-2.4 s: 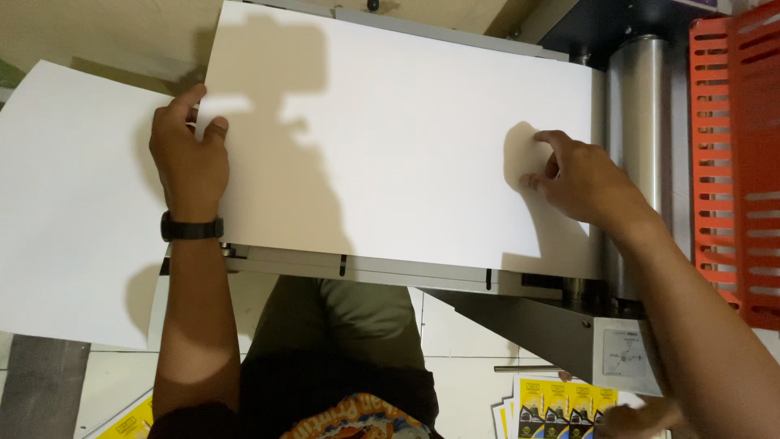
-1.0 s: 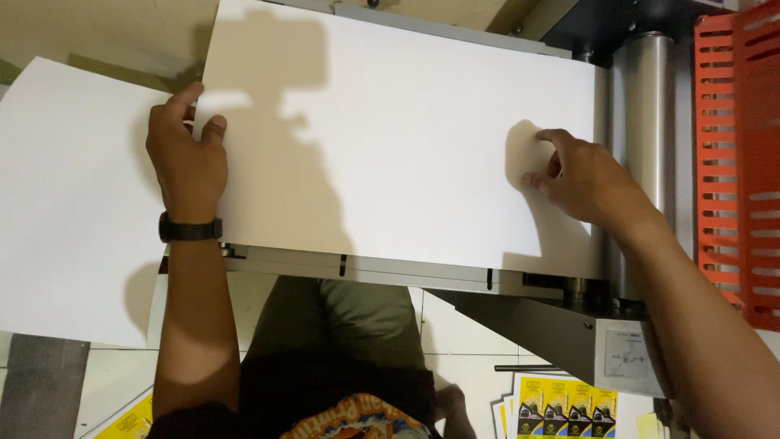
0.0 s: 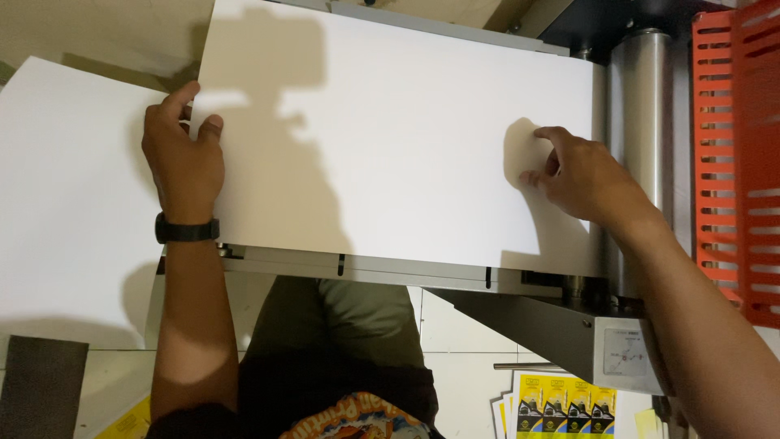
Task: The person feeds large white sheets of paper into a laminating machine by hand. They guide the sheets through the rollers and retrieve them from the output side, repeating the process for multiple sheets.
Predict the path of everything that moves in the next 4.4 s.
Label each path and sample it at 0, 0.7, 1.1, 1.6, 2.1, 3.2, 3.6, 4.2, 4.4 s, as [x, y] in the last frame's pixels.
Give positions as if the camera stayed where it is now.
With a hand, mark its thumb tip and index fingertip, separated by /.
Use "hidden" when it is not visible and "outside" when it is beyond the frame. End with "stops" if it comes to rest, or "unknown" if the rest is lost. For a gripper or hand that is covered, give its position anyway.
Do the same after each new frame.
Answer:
large white paper sheet: [400, 141] [400, 142] [399, 142] [399, 144] [411, 147] [412, 137] [413, 140] stops
left hand: [214, 128]/[195, 90] [214, 127]/[196, 90] [215, 127]/[198, 91] [219, 129]/[198, 88] [230, 122]/[211, 80] [227, 253]/[244, 233] [223, 249]/[244, 231] [221, 249]/[239, 230] [226, 254]/[243, 234]
right hand: [527, 182]/[539, 142] [528, 182]/[539, 141] [527, 182]/[539, 141] [525, 186]/[541, 138] [527, 188]/[542, 138] [568, 147]/[600, 100] [565, 147]/[596, 103] stops

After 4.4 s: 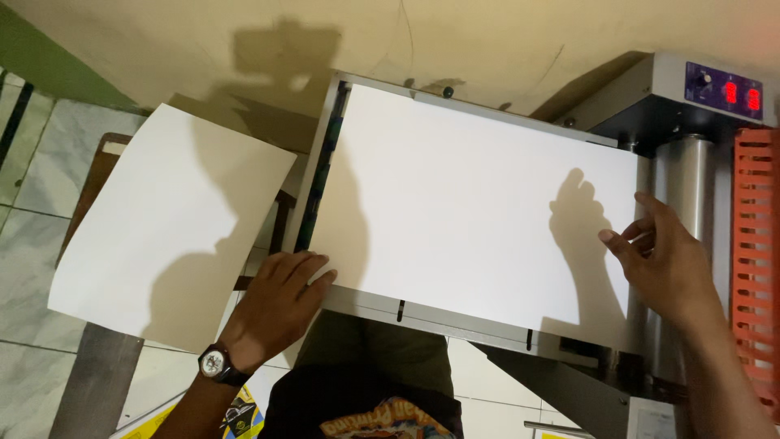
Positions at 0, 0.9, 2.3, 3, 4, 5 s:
large white paper sheet: [483, 216] [490, 215] [496, 214] [504, 215] [510, 218] [512, 221]
left hand: [314, 294]/[332, 280] [346, 266]/[323, 235] [355, 265]/[344, 241] [362, 264]/[350, 243] [371, 266]/[360, 246] [374, 269]/[368, 250]
right hand: [607, 240]/[643, 203] [603, 250]/[627, 215] [673, 226]/[686, 202] [721, 213]/[726, 206] [711, 216]/[714, 209] [695, 219]/[696, 212]

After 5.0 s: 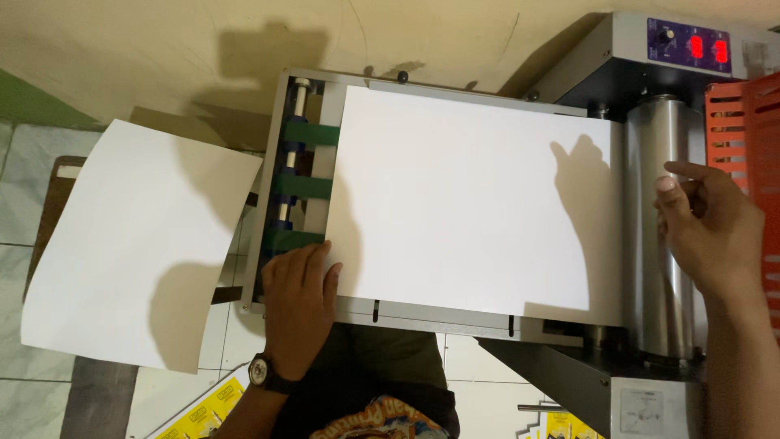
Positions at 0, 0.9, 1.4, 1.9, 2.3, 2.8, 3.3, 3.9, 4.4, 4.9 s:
large white paper sheet: [478, 207] [484, 209] [484, 206] [487, 207] [488, 207] [492, 208] [491, 207] [491, 205] stops
left hand: [338, 272]/[331, 254] [348, 274]/[340, 256] [355, 274]/[347, 255] [361, 274]/[352, 256] [364, 275]/[356, 256] [369, 276]/[362, 258] [375, 274]/[370, 257] [380, 273]/[376, 258] [387, 273]/[381, 258] [392, 271]/[385, 255]
right hand: [666, 185]/[668, 178] [665, 188]/[667, 179] [665, 188]/[670, 178] [665, 188]/[669, 178] [663, 187]/[666, 180] [660, 190]/[666, 178] [661, 191]/[668, 177] [656, 189]/[667, 175] [654, 189]/[665, 176] [647, 188]/[660, 175]

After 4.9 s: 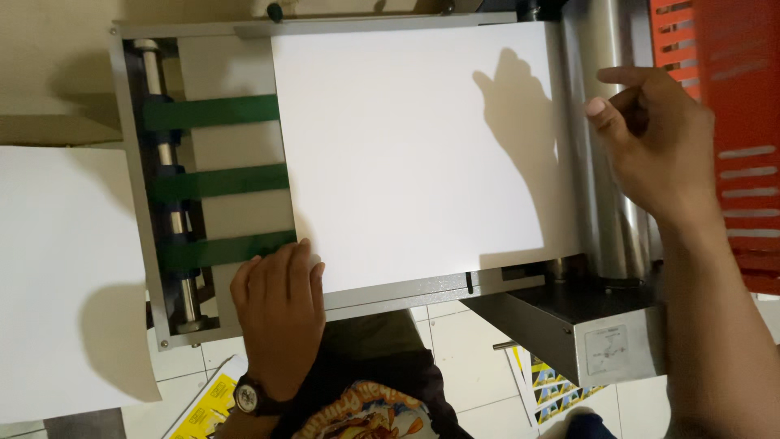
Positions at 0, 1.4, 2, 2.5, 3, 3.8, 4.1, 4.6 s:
large white paper sheet: [427, 152] [423, 174] [423, 179] [425, 173] [431, 161] stops
left hand: [321, 269]/[307, 253] [338, 269]/[320, 249] [336, 268]/[326, 249] [337, 273]/[325, 250] [332, 285]/[323, 265] [306, 303]/[302, 280] [321, 305]/[315, 302] [53, 389]/[19, 425]
right hand: [593, 107]/[606, 87] [638, 127]/[643, 158] [631, 148]/[631, 164] unknown

